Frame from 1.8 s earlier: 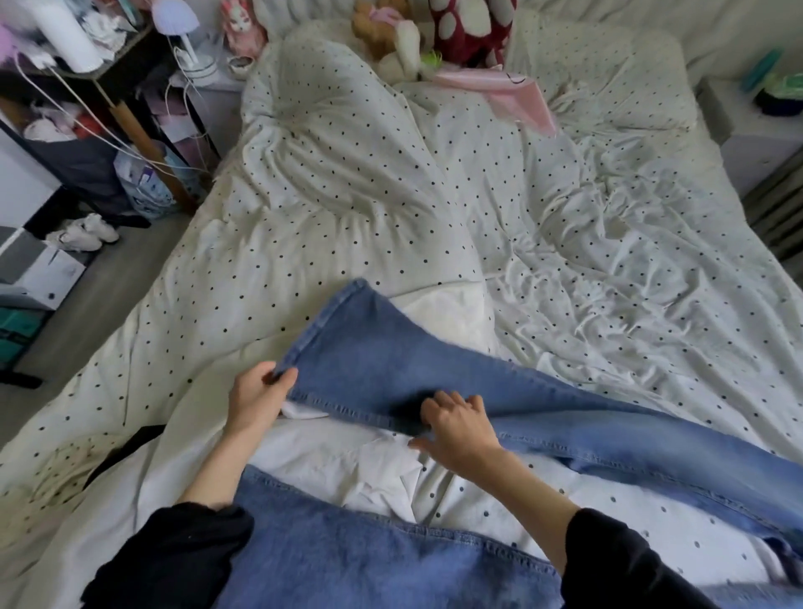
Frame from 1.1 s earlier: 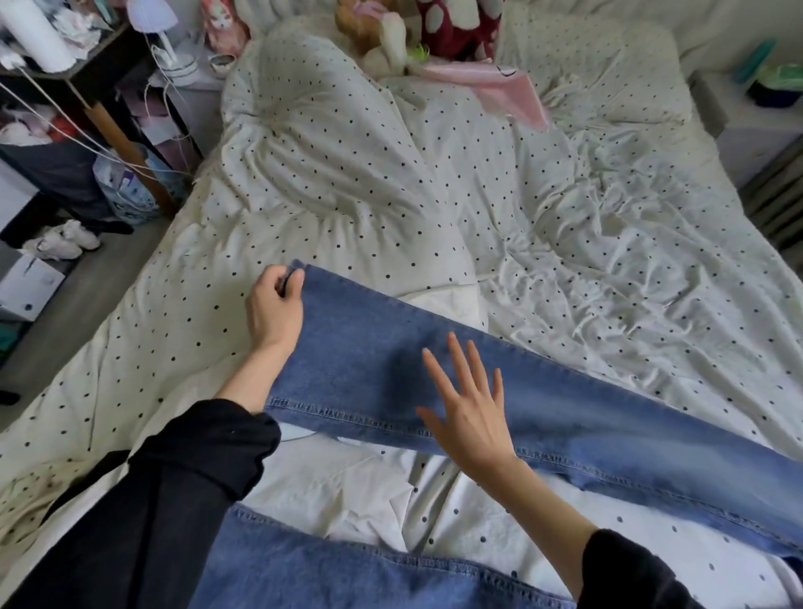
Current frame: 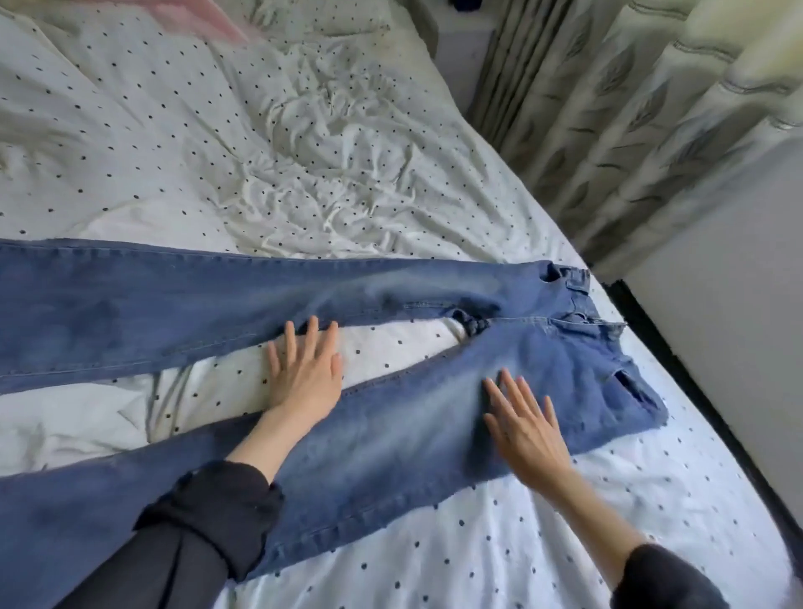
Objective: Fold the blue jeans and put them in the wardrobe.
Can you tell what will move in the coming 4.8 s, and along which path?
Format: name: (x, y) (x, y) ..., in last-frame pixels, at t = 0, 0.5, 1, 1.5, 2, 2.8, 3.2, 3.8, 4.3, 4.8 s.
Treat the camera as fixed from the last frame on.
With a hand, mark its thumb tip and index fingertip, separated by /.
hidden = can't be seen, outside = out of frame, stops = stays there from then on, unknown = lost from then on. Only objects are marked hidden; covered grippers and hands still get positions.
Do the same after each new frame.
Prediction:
blue jeans: (401, 421) (455, 400) (496, 472) (501, 547) (479, 369) (436, 351) (448, 352) (525, 452) (512, 446) (530, 434)
left hand: (336, 351)/(332, 318) (490, 501)/(467, 439) (480, 565)/(510, 500) (487, 559)/(479, 551) (456, 313)/(452, 312) (413, 354)/(413, 316) (514, 445)/(543, 391) (683, 546)/(684, 499) (475, 492)/(489, 443) (309, 517)/(323, 464)
right hand: (488, 415)/(486, 376) (616, 432)/(614, 381) (697, 485)/(671, 433) (776, 533)/(749, 509) (660, 364)/(651, 365) (561, 423)/(564, 393) (667, 434)/(650, 444) (796, 513)/(795, 517) (655, 464)/(661, 430) (400, 458)/(389, 434)

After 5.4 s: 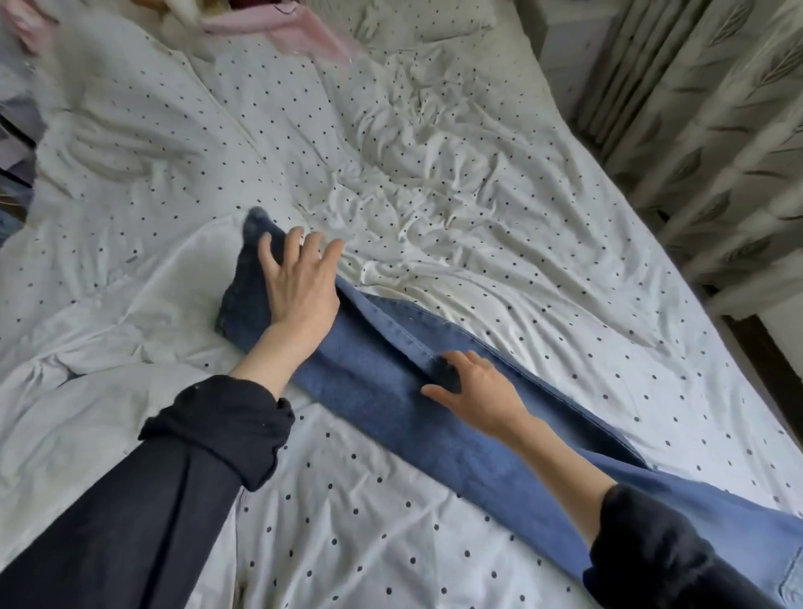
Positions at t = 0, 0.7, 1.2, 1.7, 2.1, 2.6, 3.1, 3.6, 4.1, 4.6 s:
blue jeans: (489, 458) (442, 399) (479, 395) (481, 391) (505, 402) (463, 391) (442, 394) (446, 384) (467, 413) (553, 457)
left hand: (317, 275)/(332, 241) (244, 310)/(242, 310) (266, 314)/(264, 326) (256, 302)/(249, 307) (322, 345)/(337, 340) (323, 348)/(284, 310) (294, 355)/(293, 333) (301, 353)/(298, 342) (312, 325)/(314, 326) (396, 335)/(396, 304)
right hand: (425, 383)/(440, 355) (434, 295)/(433, 305) (442, 379)/(445, 357) (405, 383)/(410, 362) (428, 335)/(420, 345) (385, 325)/(355, 288) (378, 318)/(349, 294) (378, 277)/(363, 268) (443, 354)/(416, 338) (501, 365)/(486, 360)

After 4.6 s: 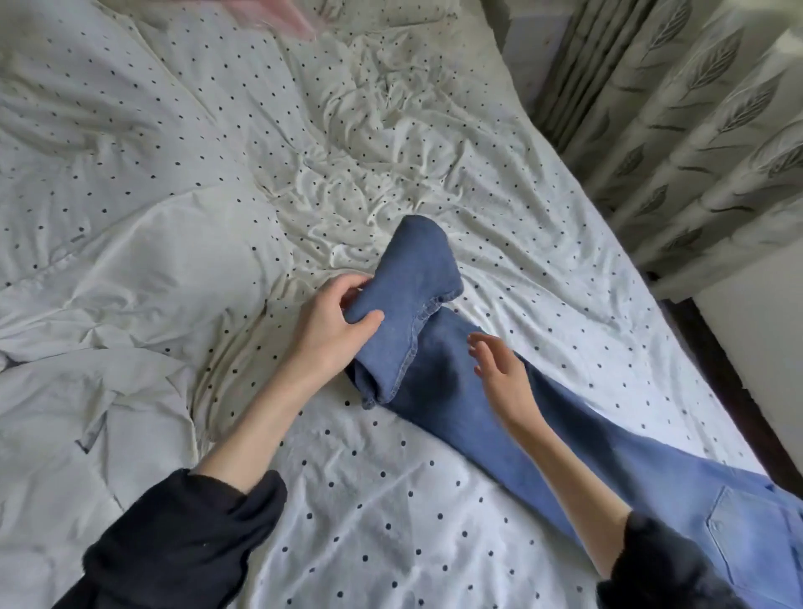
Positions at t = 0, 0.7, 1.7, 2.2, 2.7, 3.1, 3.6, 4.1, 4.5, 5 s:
blue jeans: (527, 427) (607, 483) (669, 520) (713, 545) (704, 538) (767, 569) (780, 585) (774, 576) outside outside
left hand: (375, 313)/(374, 282) (414, 369)/(395, 341) (476, 420)/(463, 391) (554, 463)/(535, 429) (571, 475)/(559, 452) (696, 505)/(649, 482) (691, 532)/(664, 484) (730, 537)/(704, 534) (783, 518)/(772, 517) outside
right hand: (476, 343)/(461, 339) (483, 441)/(485, 402) (573, 476)/(557, 450) (674, 521)/(675, 490) (631, 509)/(622, 469) (755, 589)/(720, 560) outside (800, 600)/(789, 551) outside outside

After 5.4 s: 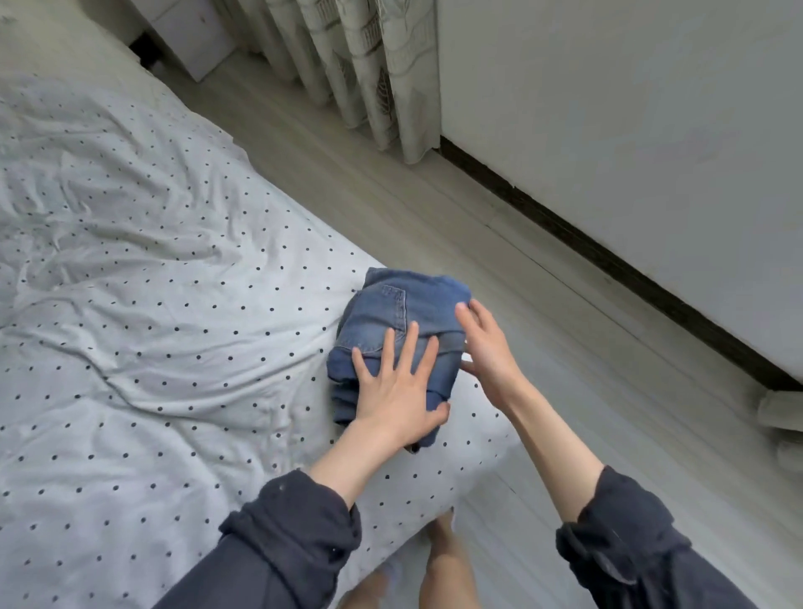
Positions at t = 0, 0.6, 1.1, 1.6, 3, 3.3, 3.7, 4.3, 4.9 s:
blue jeans: (399, 345) (402, 357) (404, 364) (411, 367) hidden hidden hidden hidden hidden
left hand: (448, 397)/(431, 331) (373, 362)/(366, 340) (371, 336)/(362, 310) (373, 353)/(367, 344) unknown
right hand: (456, 303)/(461, 297) (438, 335)/(466, 308) (444, 339)/(474, 323) (458, 375)/(468, 367) unknown

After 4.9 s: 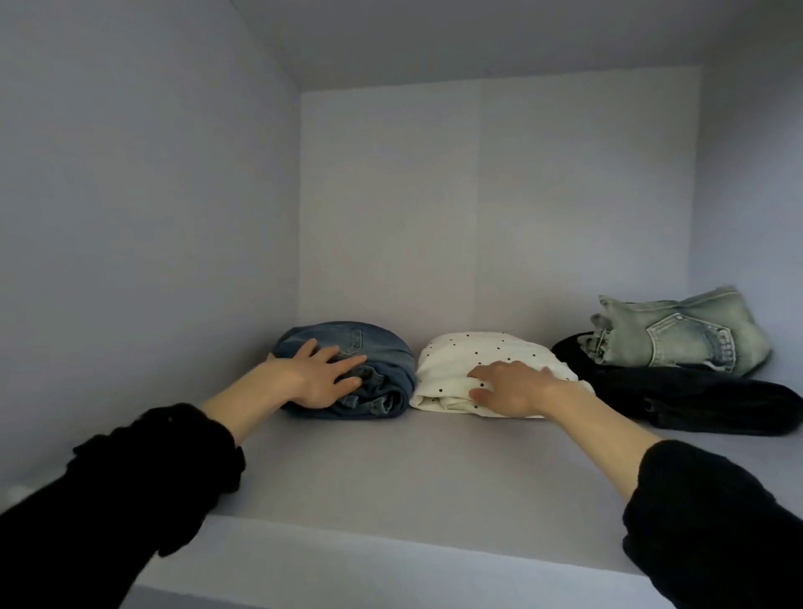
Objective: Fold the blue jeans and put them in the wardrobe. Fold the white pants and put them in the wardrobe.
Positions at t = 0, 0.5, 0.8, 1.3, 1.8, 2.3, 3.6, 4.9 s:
blue jeans: (349, 369) (366, 358) (322, 357) hidden hidden hidden hidden hidden
left hand: (357, 378)/(360, 353) (375, 370)/(386, 340) (487, 345)/(508, 304) unknown
right hand: (468, 388)/(465, 372) (476, 379)/(480, 356) (580, 395)/(590, 356) unknown

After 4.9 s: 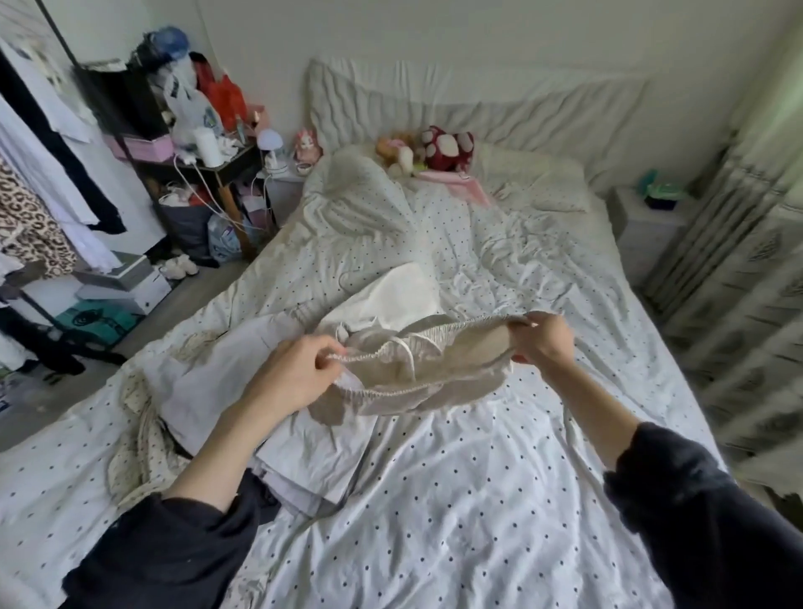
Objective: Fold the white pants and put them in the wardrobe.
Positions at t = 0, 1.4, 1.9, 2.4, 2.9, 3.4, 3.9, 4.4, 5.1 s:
white drawstring pants: (414, 358) (622, 453) (598, 455) (581, 468) (573, 478) (559, 494) (547, 493) (574, 452) (558, 448)
left hand: (335, 358)/(348, 352) outside (603, 491)/(603, 466) (549, 493)/(538, 478) (500, 497)/(496, 461) (449, 492)/(446, 497) (426, 483)/(422, 477) (442, 323)/(439, 323) (436, 376)/(441, 359)
right hand: (513, 323)/(509, 325) outside (673, 539)/(672, 527) (701, 575)/(695, 581) (592, 495)/(578, 475) (502, 473)/(495, 438) (514, 405)/(505, 407) (548, 343)/(545, 351) (509, 395)/(506, 387)

